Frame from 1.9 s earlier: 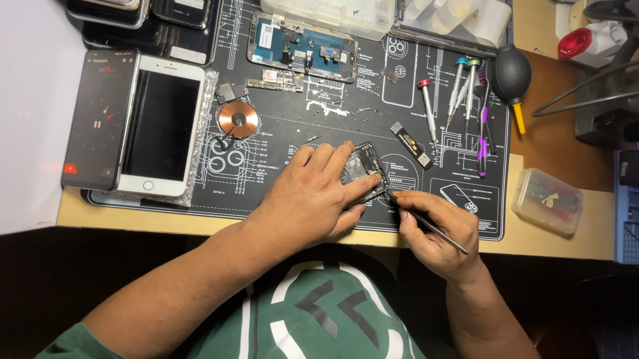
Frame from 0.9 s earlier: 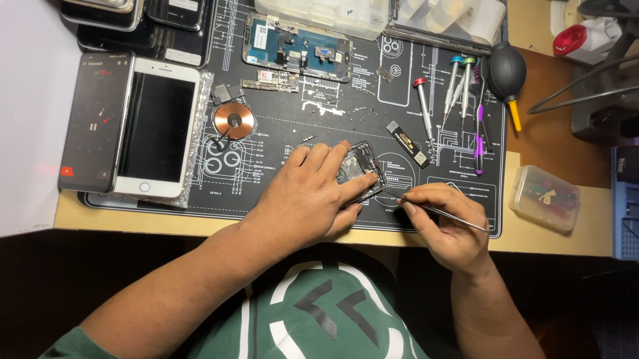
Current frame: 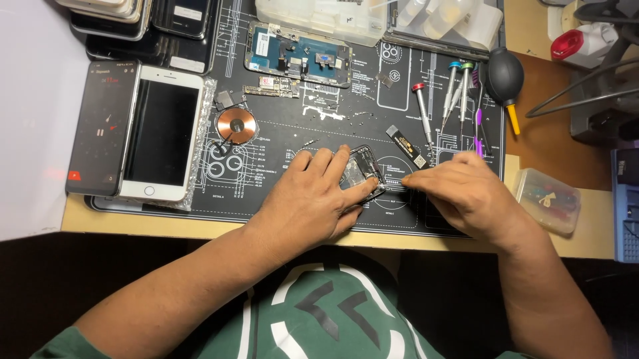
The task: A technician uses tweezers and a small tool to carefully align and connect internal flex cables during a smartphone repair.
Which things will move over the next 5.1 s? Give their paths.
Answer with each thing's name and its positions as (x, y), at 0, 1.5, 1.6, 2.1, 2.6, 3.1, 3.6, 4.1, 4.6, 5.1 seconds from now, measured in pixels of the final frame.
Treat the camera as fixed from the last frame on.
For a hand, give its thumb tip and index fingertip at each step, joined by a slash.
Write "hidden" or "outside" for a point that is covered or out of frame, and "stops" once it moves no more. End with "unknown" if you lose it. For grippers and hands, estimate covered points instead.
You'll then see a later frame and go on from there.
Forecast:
black tweezers: (413, 184) (401, 186) (401, 185) (399, 185) (399, 183) (400, 184) (400, 183) (400, 180) stops
red-capped precision screwdriver: (423, 114) (423, 114) (423, 114) (423, 114) (423, 114) (423, 114) (423, 114) (423, 114) (423, 114) (457, 66)
right hand: (424, 189)/(409, 182) (418, 186)/(406, 181) (419, 185)/(405, 180) (417, 187)/(405, 182) (416, 184)/(405, 179) (417, 186)/(405, 182) (411, 185)/(403, 176) (408, 186)/(402, 172) (444, 113)/(444, 102) (456, 83)/(467, 36)

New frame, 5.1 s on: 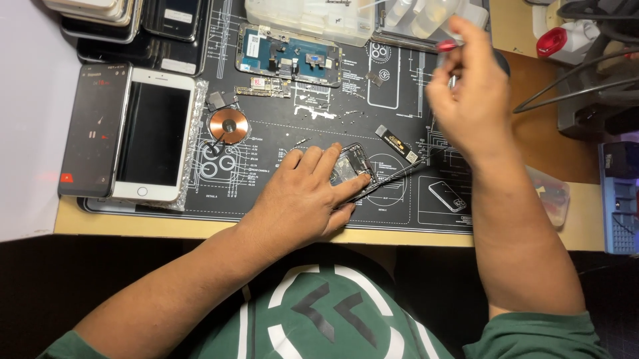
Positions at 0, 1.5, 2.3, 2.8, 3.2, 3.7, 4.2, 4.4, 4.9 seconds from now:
black tweezers: (395, 176) (395, 176) (395, 176) (395, 176) (395, 176) (395, 176) (395, 176) (395, 176) (404, 162)
red-capped precision screwdriver: (442, 62) (407, 187) (410, 175) (422, 171) (448, 92) (407, 62) (437, 71) (414, 95) (404, 110)
right hand: (442, 79)/(451, 33) (398, 192)/(418, 186) (409, 187)/(443, 160) (411, 181)/(452, 154) (431, 104)/(427, 92) (387, 94)/(402, 37) (428, 94)/(417, 83) (413, 119)/(406, 105) (419, 169)/(414, 159)

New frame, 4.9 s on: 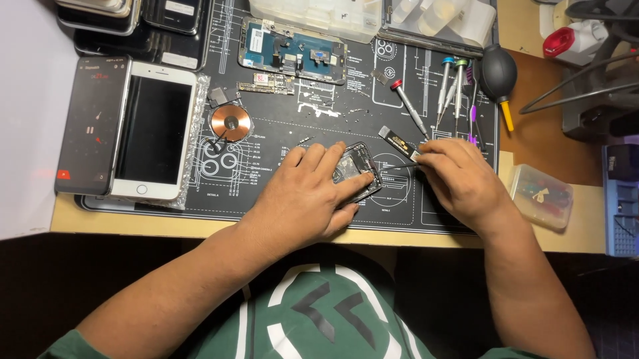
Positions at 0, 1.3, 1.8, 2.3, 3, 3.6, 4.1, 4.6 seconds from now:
opened smartphone chassis: (351, 176) (352, 176) (347, 194) (344, 217) (340, 221) (341, 214) (361, 198) (366, 199)
black tweezers: (413, 165) (404, 185) (427, 214) (376, 236) (374, 229) (377, 203) (410, 167) (426, 159)
left hand: (354, 206)/(369, 175) (354, 206)/(369, 176) (360, 208)/(365, 177) (366, 199)/(355, 189) (334, 173)/(336, 164) (340, 170)/(342, 144) (345, 167)/(335, 170) (347, 177)/(344, 161)
right hand: (424, 171)/(419, 160) (422, 189)/(409, 182) (411, 221)/(409, 206) (355, 251)/(366, 226) (363, 232)/(376, 222) (362, 217)/(373, 205) (382, 184)/(387, 169) (390, 185)/(390, 170)

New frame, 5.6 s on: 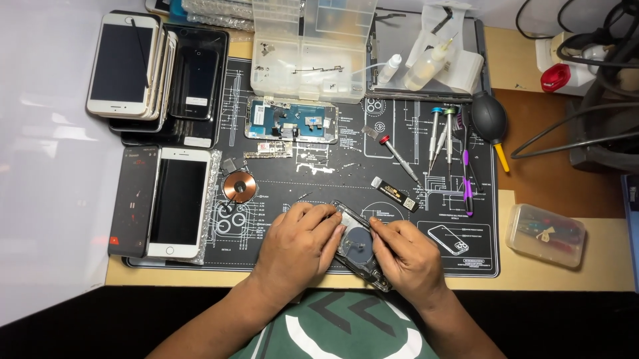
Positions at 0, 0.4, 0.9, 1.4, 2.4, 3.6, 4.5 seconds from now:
black tweezers: (366, 223) (367, 223) (370, 224) (368, 224) (365, 230) (374, 242) (374, 242)
red-capped precision screwdriver: (401, 161) (401, 161) (401, 161) (401, 161) (401, 161) (403, 141) (360, 199)
left hand: (341, 227)/(340, 217) (342, 227)/(339, 220) (343, 227)/(339, 218) (344, 226)/(339, 219) (355, 242)/(360, 217) (351, 242)/(354, 214) (349, 241)/(349, 218)
right hand: (375, 232)/(372, 217) (376, 234)/(373, 217) (377, 235)/(376, 219) (377, 234)/(373, 216) (373, 235)/(365, 218) (402, 150)/(408, 144) (356, 200)/(368, 177)

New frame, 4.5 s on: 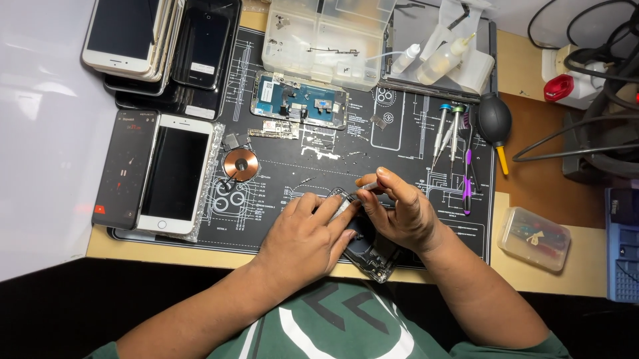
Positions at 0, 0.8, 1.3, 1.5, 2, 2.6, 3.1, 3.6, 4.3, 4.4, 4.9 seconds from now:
red-capped precision screwdriver: (367, 187) (357, 195) (356, 195) (356, 191) (356, 194) (357, 196) (352, 200) (353, 199) (405, 165) (417, 156) (439, 168)
left hand: (352, 230)/(352, 206) (351, 231)/(348, 211) (351, 232)/(345, 215) (351, 231)/(346, 212) (352, 232)/(347, 212) (352, 231)/(347, 212) (352, 232)/(345, 213) (351, 232)/(345, 214) (346, 225)/(352, 200) (341, 223)/(348, 206) (342, 218)/(345, 207)
right hand: (362, 189)/(379, 165) (355, 202)/(349, 191) (354, 203)/(350, 191) (355, 199)/(355, 181) (354, 199)/(356, 187) (354, 202)/(355, 194) (355, 206)/(349, 205) (353, 206)/(353, 198) (409, 177)/(421, 147) (424, 173)/(421, 149) (382, 213)/(387, 202)

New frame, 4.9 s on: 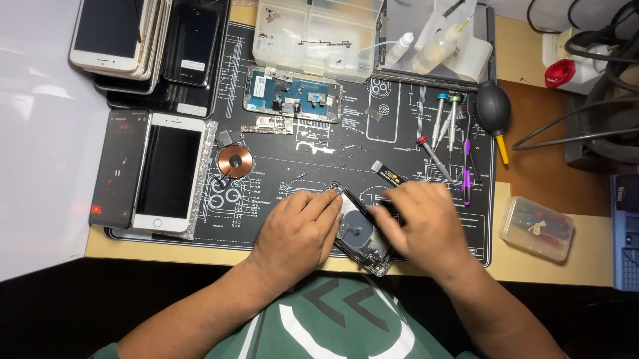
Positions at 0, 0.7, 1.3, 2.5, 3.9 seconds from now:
black tweezers: (366, 213) (355, 203) (364, 193) (374, 186) (413, 155)
right hand: (378, 206)/(384, 195) (363, 216)/(367, 209) (378, 199)/(370, 192) (385, 186)/(379, 181) (432, 152)/(440, 151)

